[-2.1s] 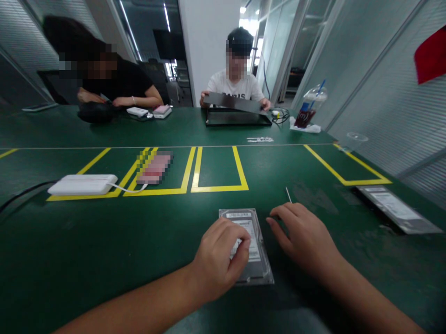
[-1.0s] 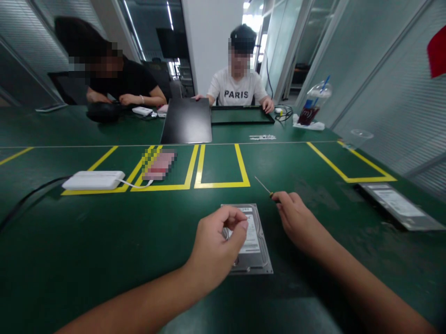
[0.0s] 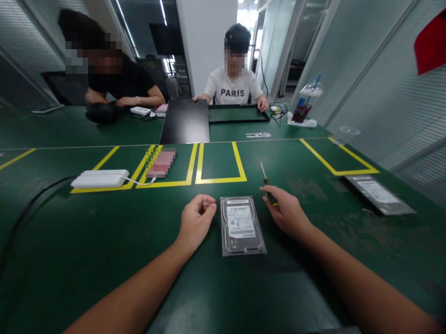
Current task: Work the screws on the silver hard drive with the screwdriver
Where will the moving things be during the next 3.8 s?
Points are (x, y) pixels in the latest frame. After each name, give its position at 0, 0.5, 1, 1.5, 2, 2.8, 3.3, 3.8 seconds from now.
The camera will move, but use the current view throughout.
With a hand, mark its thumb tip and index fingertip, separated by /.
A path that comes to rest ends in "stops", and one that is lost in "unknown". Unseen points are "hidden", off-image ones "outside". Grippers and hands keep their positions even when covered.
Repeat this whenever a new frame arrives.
black and yellow screwdriver: (268, 188) (241, 215) (240, 214) (243, 206) (256, 207) (259, 200) stops
silver hard drive: (241, 224) (239, 224) (239, 223) (242, 215) stops
left hand: (215, 204)/(214, 204) (217, 203)/(216, 207) (217, 204)/(217, 204) (219, 206)/(221, 206) (221, 211)/(221, 209) (222, 211)/(224, 214) (224, 212)/(225, 213) (223, 215)/(225, 215)
right hand: (266, 197)/(259, 190) (242, 261)/(236, 232) (242, 259)/(234, 232) (244, 245)/(239, 223) (254, 222)/(247, 209) (258, 211)/(252, 200) stops

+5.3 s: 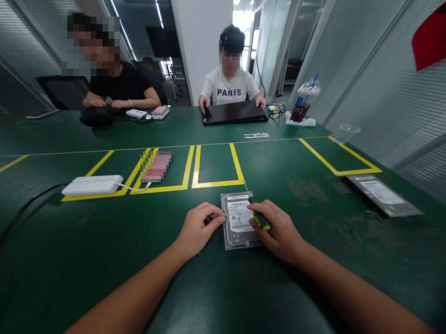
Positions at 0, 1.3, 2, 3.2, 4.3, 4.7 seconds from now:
black and yellow screwdriver: (254, 210) (254, 209) (254, 209) (262, 200) (240, 195) (239, 193)
right hand: (253, 220)/(247, 209) (252, 221)/(246, 209) (253, 222)/(247, 208) (262, 205)/(266, 195) (234, 188)/(254, 195) (236, 187)/(253, 193)

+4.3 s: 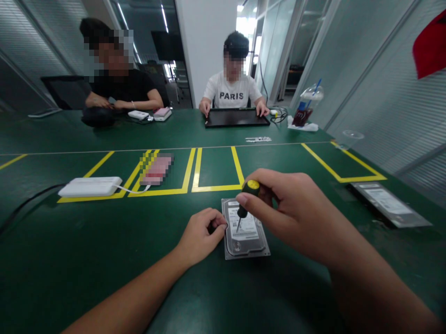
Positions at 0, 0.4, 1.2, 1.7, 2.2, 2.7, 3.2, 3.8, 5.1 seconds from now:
black and yellow screwdriver: (245, 204) (242, 202) (233, 203) stops
right hand: (238, 197)/(259, 205) (240, 195)/(258, 203) (230, 197)/(248, 203) (231, 196)/(249, 203) (232, 194)/(249, 201) (233, 198)/(239, 195) (241, 196)/(232, 186) (237, 191)/(231, 181) (239, 191)/(240, 189)

